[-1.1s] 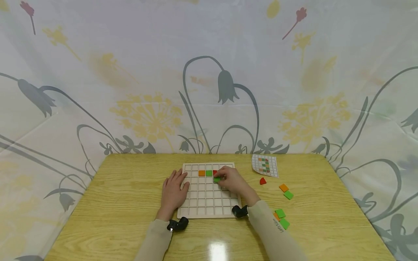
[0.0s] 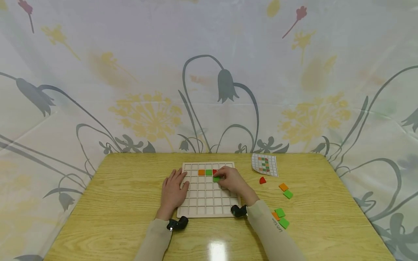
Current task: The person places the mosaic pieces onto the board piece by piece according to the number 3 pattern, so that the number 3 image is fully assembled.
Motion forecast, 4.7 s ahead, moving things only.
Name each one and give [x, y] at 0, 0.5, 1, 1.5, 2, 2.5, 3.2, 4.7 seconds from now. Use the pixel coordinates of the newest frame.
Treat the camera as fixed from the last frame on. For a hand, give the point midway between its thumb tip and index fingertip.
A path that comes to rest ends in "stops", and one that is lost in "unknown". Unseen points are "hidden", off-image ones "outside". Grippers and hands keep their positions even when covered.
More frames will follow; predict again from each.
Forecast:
right hand: [217, 179] [217, 178] [220, 177] [231, 176] [243, 181] [255, 188] [271, 200] [269, 214]

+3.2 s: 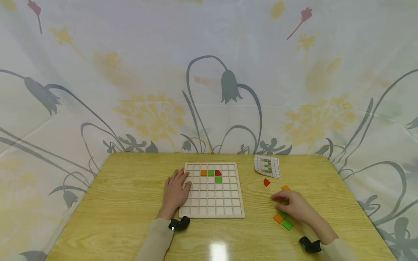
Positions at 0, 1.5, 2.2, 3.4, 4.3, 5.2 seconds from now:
orange square tile: [278, 218] [274, 215] [270, 211] [255, 198] [233, 190] [220, 187]
right hand: [273, 201] [272, 216] [268, 210] [254, 197] [232, 190] [220, 186]

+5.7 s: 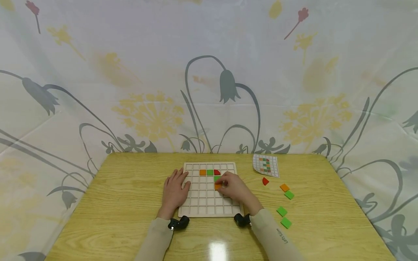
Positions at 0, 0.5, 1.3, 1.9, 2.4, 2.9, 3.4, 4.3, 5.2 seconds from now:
right hand: [218, 186] [219, 186] [221, 184] [229, 179] [249, 175] [271, 178] [287, 186] [289, 192] [289, 194]

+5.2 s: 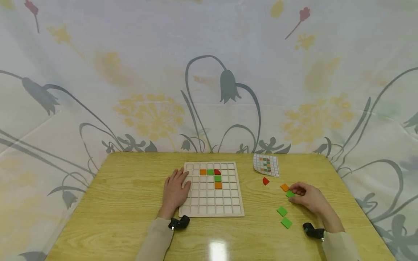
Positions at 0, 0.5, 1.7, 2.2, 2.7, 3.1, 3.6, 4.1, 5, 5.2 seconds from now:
green square tile: [290, 194] [292, 194] [277, 187] [251, 185] [231, 184] [221, 184] [213, 185] stops
right hand: [289, 194] [291, 194] [275, 187] [251, 186] [231, 185] [221, 184] [212, 184] stops

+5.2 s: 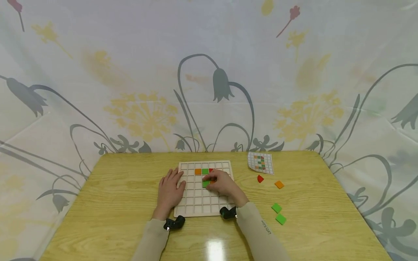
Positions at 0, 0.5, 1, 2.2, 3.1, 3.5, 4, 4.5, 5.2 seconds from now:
right hand: [206, 183] [207, 184] [208, 182] [241, 179] [274, 198] [277, 203] stops

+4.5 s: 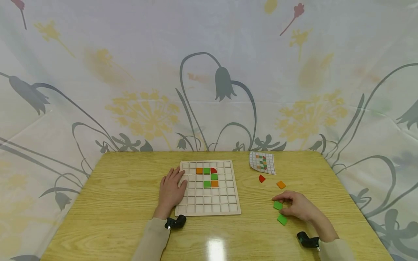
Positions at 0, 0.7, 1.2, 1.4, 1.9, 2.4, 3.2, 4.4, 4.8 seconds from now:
green square tile: [278, 206] [278, 204] [279, 201] [276, 200] [262, 197] [244, 197] [226, 192] [216, 192] [216, 192]
right hand: [276, 205] [276, 203] [276, 201] [274, 200] [261, 197] [245, 197] [226, 193] [217, 192] [217, 192]

